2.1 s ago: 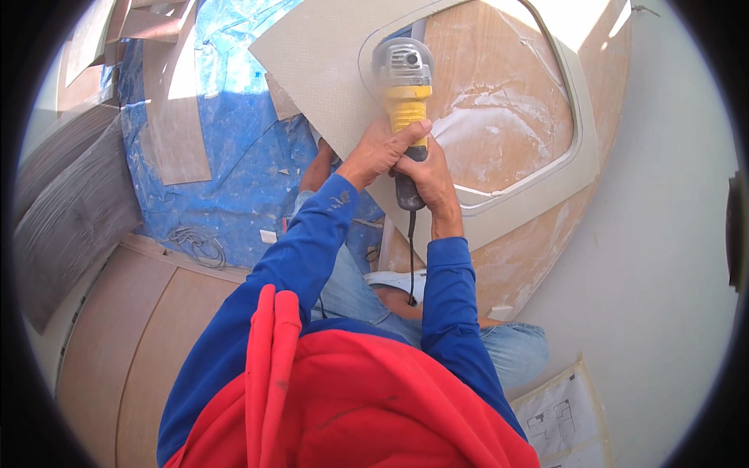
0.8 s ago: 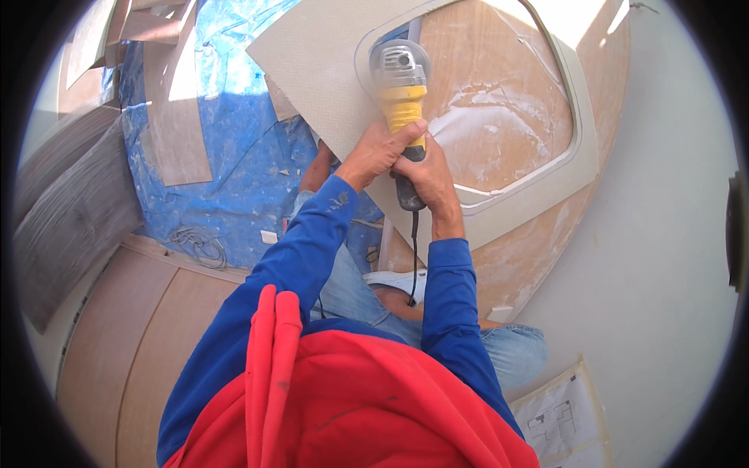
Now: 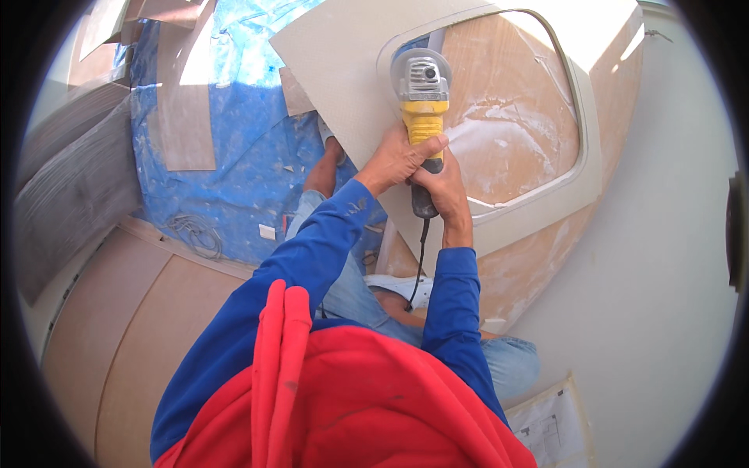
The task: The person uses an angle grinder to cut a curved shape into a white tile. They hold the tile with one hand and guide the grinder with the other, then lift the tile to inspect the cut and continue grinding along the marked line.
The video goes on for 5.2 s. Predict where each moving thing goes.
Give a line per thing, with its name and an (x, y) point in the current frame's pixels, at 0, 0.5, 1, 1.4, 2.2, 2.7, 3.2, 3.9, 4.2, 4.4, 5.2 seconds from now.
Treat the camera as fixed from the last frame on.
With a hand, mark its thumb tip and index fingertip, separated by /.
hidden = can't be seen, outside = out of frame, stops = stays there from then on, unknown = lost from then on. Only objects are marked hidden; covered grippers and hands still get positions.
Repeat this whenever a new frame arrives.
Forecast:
right hand: (407, 165)/(415, 144) (410, 165)/(418, 145) (410, 163)/(418, 142) (414, 166)/(423, 143) (429, 168)/(439, 140) (431, 167)/(440, 139) (430, 167)/(438, 139) (430, 166)/(438, 137) (429, 165)/(436, 137) (429, 163)/(435, 136) (435, 160)/(433, 139)

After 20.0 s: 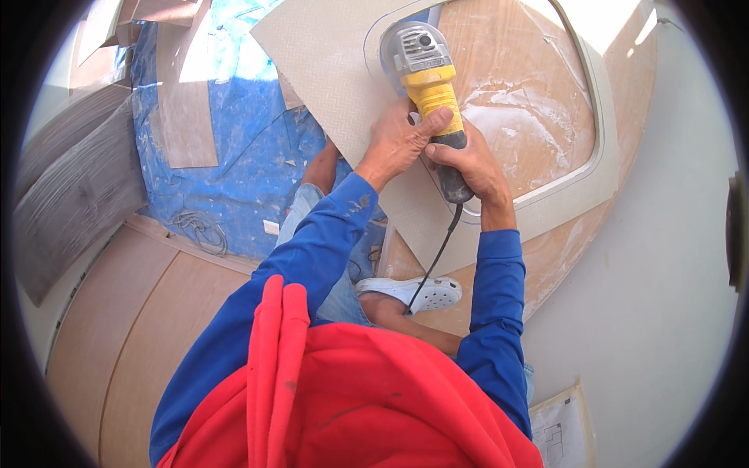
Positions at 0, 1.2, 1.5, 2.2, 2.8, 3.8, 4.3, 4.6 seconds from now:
yellow angle grinder: (433, 98) (432, 99) (432, 100) (430, 102) (430, 102) (489, 140) (538, 209) (550, 253)
left hand: (450, 112)/(431, 108) (449, 112)/(432, 109) (449, 113)/(432, 109) (450, 117)/(431, 113) (449, 117)/(433, 115) (460, 123)/(478, 134) (522, 201)/(527, 207) (544, 254)/(544, 243)
right hand: (430, 148)/(429, 124) (432, 150)/(429, 123) (432, 152)/(430, 122) (432, 154)/(431, 124) (431, 155)/(431, 126) (474, 195)/(475, 169) (508, 267)/(510, 224) (513, 294)/(516, 257)

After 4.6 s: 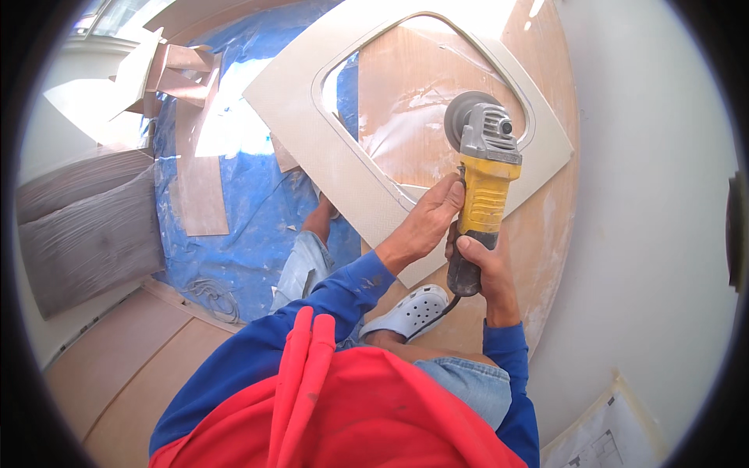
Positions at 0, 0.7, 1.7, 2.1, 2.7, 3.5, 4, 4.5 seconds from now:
yellow angle grinder: (483, 191) (523, 268) (541, 257) (543, 261) stops
white tile with rounded cutout: (332, 167) (332, 167) (332, 167) (332, 167) (332, 167) (332, 167) (343, 173) (342, 183)
left hand: (460, 178)/(479, 189) (516, 282)/(514, 281) outside outside outside (297, 163)/(306, 166) (304, 148)/(309, 152) (283, 52)/(276, 57)
right hand: (458, 240)/(459, 214) (491, 295)/(498, 281) (515, 270)/(537, 276) (520, 274)/(543, 279) (521, 277)/(544, 280) (532, 301)/(556, 297) (527, 407)/(552, 396) (352, 259)/(348, 263)

